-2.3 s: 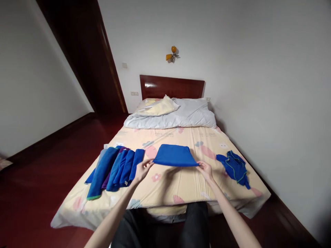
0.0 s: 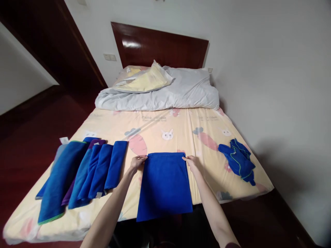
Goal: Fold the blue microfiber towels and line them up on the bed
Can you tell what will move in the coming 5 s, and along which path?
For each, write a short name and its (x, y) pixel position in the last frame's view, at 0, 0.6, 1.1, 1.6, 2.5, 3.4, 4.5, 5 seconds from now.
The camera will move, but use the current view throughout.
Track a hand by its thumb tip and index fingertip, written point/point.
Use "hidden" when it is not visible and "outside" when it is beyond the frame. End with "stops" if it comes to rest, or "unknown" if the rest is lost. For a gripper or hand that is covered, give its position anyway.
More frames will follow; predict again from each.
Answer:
plain blue microfiber towel: (165, 185) (166, 182) (165, 183) (163, 175) (164, 176) (165, 179) (164, 184) (164, 183)
left hand: (149, 157)/(146, 157) (151, 152)/(149, 152) (149, 156)/(149, 156) (151, 152)/(153, 146) (141, 203)/(138, 191) (139, 210)/(139, 200) (138, 203)/(140, 202) (138, 204)/(139, 204)
right hand: (182, 157)/(187, 160) (185, 151)/(190, 154) (182, 155)/(183, 155) (174, 152)/(173, 146) (186, 188)/(187, 178) (190, 207)/(188, 199) unknown

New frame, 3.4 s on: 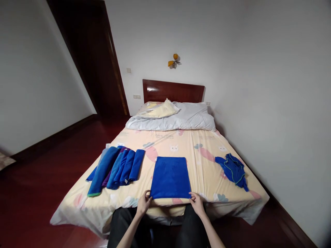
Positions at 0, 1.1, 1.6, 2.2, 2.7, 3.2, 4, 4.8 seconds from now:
left hand: (151, 197)/(151, 192) (152, 188)/(152, 191) (152, 190)/(151, 193) (150, 191)/(151, 194) (151, 191)/(151, 194) (151, 191)/(150, 193) (151, 198)/(158, 188) (151, 191)/(152, 192)

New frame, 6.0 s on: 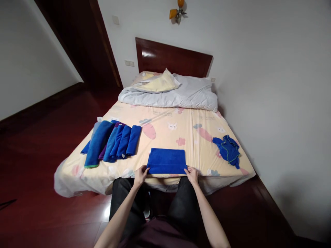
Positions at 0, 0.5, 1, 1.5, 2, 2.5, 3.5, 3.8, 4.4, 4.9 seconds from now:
plain blue microfiber towel: (167, 161) (167, 161) (167, 160) (167, 160) (166, 165) (166, 165) (166, 165) (166, 164) (164, 168) (164, 167)
left hand: (150, 167)/(148, 168) (149, 171)/(154, 166) (148, 173)/(154, 165) (147, 169)/(152, 164) (148, 167)/(148, 166) (148, 168)/(147, 167) (152, 175)/(157, 165) (151, 170)/(158, 164) (147, 169)/(148, 166) (146, 166)/(146, 164)
right hand: (185, 168)/(186, 170) (185, 173)/(180, 168) (184, 173)/(180, 166) (186, 170)/(182, 164) (184, 167)/(184, 167) (183, 167)/(184, 169) (178, 174)/(176, 164) (183, 171)/(176, 163) (182, 168)/(182, 166) (182, 165)/(182, 167)

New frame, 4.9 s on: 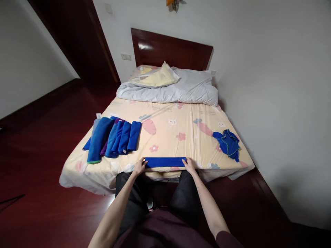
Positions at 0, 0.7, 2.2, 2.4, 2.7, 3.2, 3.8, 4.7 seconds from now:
plain blue microfiber towel: (165, 162) (166, 161) (162, 153) (158, 147) (142, 143) (127, 145) (127, 143) (126, 139)
left hand: (147, 161)/(148, 159) (158, 166)/(160, 158) (157, 148)/(156, 146) (155, 146)/(154, 142) (139, 143)/(138, 139) (123, 142)/(122, 138) (124, 143)/(123, 137) (128, 146)/(115, 130)
right hand: (183, 160)/(183, 161) (174, 164)/(174, 156) (172, 164)/(173, 154) (161, 159)/(163, 149) (140, 154)/(143, 150) (126, 153)/(128, 147) (127, 153)/(128, 146) (130, 154)/(137, 139)

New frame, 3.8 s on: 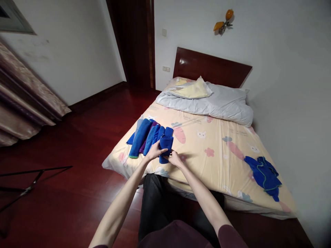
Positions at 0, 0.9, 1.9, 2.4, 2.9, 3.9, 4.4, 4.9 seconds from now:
blue towel with green trim: (265, 174) (265, 174) (265, 174) (265, 174) (260, 173) hidden hidden (179, 181)
crumpled blue towel: (274, 194) (274, 194) (274, 194) (274, 194) (274, 194) (249, 174) (267, 175) (267, 175)
left hand: (168, 149)/(166, 143) (170, 152)/(161, 135) (172, 161)/(175, 157) (183, 199)/(189, 197) (197, 203)/(201, 198) unknown
right hand: (164, 157)/(165, 151) (166, 159)/(173, 146) (194, 171)/(194, 165) (269, 186)/(269, 185) (250, 181)/(246, 177) (247, 171)/(247, 169) (253, 170)/(254, 168) (216, 188)/(214, 186)

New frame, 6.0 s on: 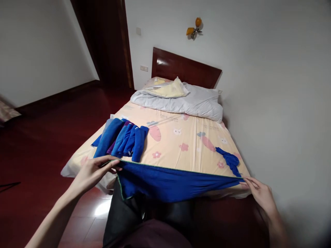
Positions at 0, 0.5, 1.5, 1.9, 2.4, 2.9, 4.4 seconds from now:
blue towel with green trim: (173, 183) (189, 156) (180, 155) stops
left hand: (121, 161)/(121, 162) (156, 127)/(154, 127) (147, 168)/(150, 168) (144, 170)/(147, 171) (169, 160)/(171, 153) (171, 163)/(173, 156) (193, 164)/(194, 156)
right hand: (245, 181)/(243, 179) (241, 148)/(240, 149) (213, 177)/(210, 176) (214, 180)/(209, 179) (189, 162)/(187, 157) (172, 162)/(173, 154) (206, 166)/(208, 161)

